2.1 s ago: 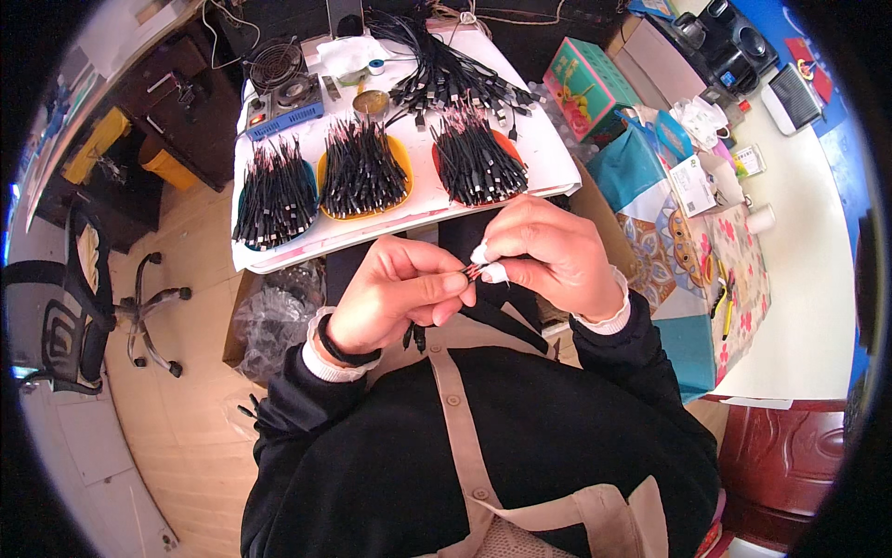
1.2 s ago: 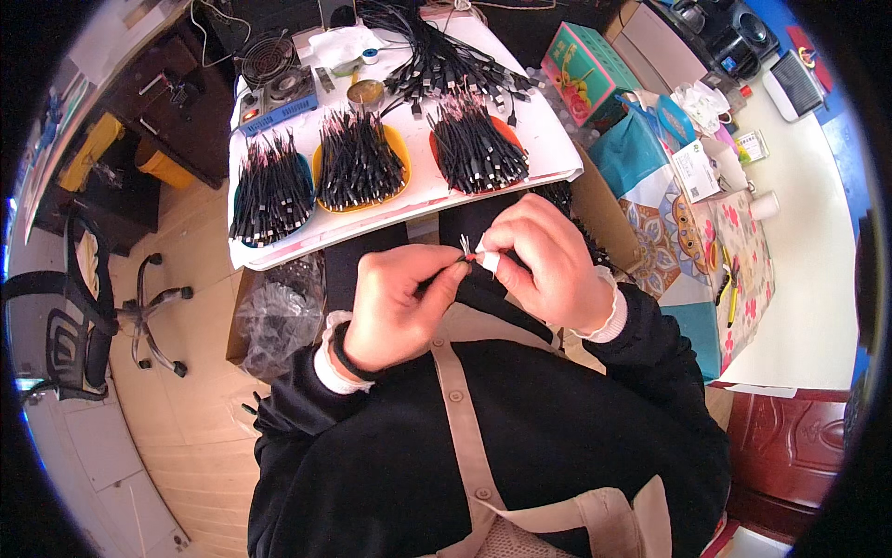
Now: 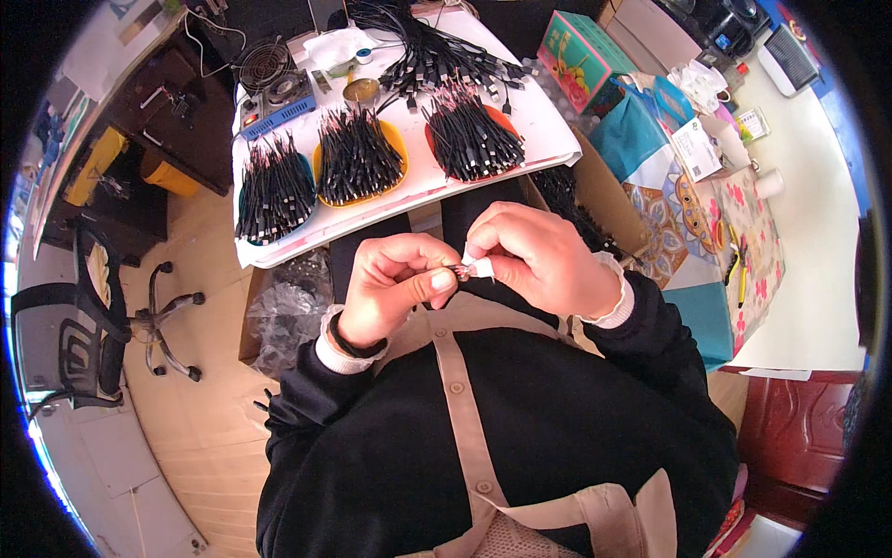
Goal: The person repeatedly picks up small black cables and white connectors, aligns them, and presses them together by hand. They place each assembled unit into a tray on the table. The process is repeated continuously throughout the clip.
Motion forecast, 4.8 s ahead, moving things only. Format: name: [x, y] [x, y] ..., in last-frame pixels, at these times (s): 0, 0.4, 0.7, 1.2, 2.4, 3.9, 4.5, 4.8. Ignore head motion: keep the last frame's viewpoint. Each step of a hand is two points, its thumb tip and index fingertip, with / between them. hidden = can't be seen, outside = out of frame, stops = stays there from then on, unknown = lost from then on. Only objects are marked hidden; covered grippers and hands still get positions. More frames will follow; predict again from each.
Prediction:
black multi-lead cable bundle: [449, 276] [434, 292] [446, 272] [445, 276] [465, 289] [351, 159] [347, 183] [349, 184]
left hand: [445, 275]/[455, 273] [431, 275]/[445, 268] [450, 276]/[457, 266] [448, 278]/[457, 272] [458, 288]/[464, 282] [343, 40]/[343, 45] [350, 103]/[351, 103] [351, 104]/[346, 104]
right hand: [487, 252]/[490, 243] [480, 269]/[472, 245] [474, 269]/[475, 264] [484, 278]/[477, 258] [484, 295]/[483, 286] [393, 181]/[361, 217] [395, 182]/[370, 214] [394, 186]/[372, 214]

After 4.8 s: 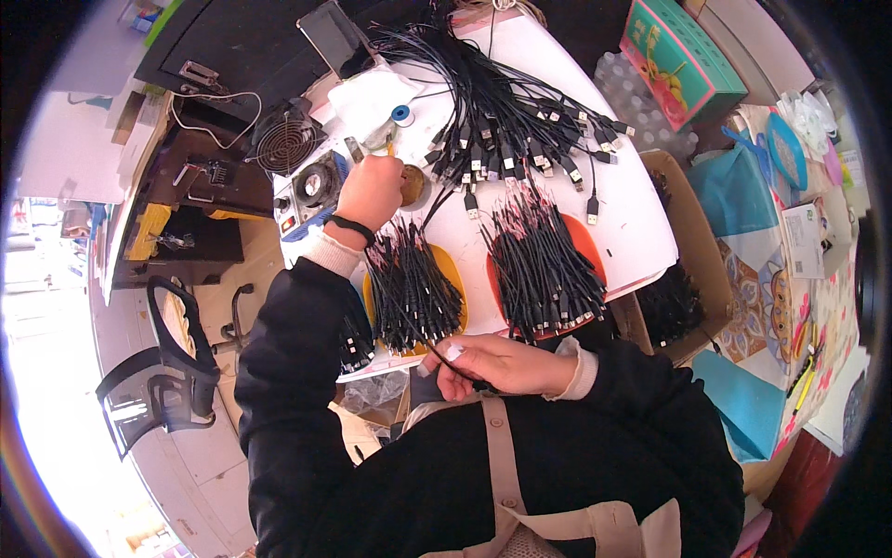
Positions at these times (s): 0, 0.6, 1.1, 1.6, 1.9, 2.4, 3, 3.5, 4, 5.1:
black multi-lead cable bundle: [407, 318] [396, 328] [355, 345] [360, 340] [368, 354] [524, 466] [750, 217] hidden hidden hidden
short black cable with silver plug: hidden hidden hidden hidden hidden hidden hidden hidden [337, 293] [337, 387]
left hand: [399, 182]/[394, 181] [353, 185]/[351, 182] [302, 187]/[300, 185] [308, 183]/[305, 183] [291, 191]/[290, 186] [530, 487]/[550, 463] [413, 366]/[419, 356] [342, 262]/[334, 267] [326, 261]/[321, 261] [338, 387]/[347, 380]
right hand: [451, 350]/[430, 372] [442, 375]/[427, 385] [392, 390]/[398, 404] [396, 383]/[401, 397] [434, 390]/[436, 396] [511, 457]/[507, 408] [743, 229]/[732, 229] [700, 242]/[698, 233] [502, 300]/[499, 287] [379, 323]/[365, 313]

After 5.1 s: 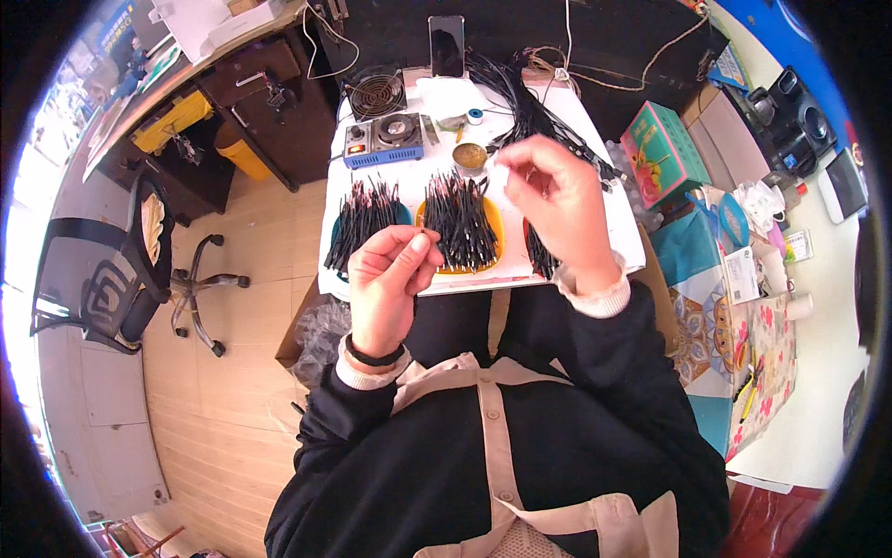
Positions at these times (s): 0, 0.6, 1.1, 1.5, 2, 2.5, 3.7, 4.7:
short black cable with silver plug: [418, 240] [484, 314] [481, 385] [484, 380] [512, 314] [502, 296] [524, 307] [522, 357]
short black cable with stripped wires: [482, 188] [506, 325] [487, 385] [490, 380] [515, 316] [506, 298] [530, 308] [525, 358]
short black cable with stripped wires: hidden hidden hidden hidden hidden [539, 227] [541, 327] [532, 355]
left hand: [420, 238]/[432, 234] [491, 305]/[501, 305] [487, 339]/[496, 342] [492, 344]/[500, 343] [509, 321]/[515, 313] [499, 296]/[506, 291] [525, 304]/[534, 298] [533, 321]/[543, 325]
right hand: [501, 179]/[498, 168] [513, 306]/[513, 294] [517, 332]/[508, 322] [517, 330]/[508, 321] [543, 273]/[536, 264] [535, 188]/[543, 188] [551, 305]/[555, 295] [559, 313]/[547, 308]

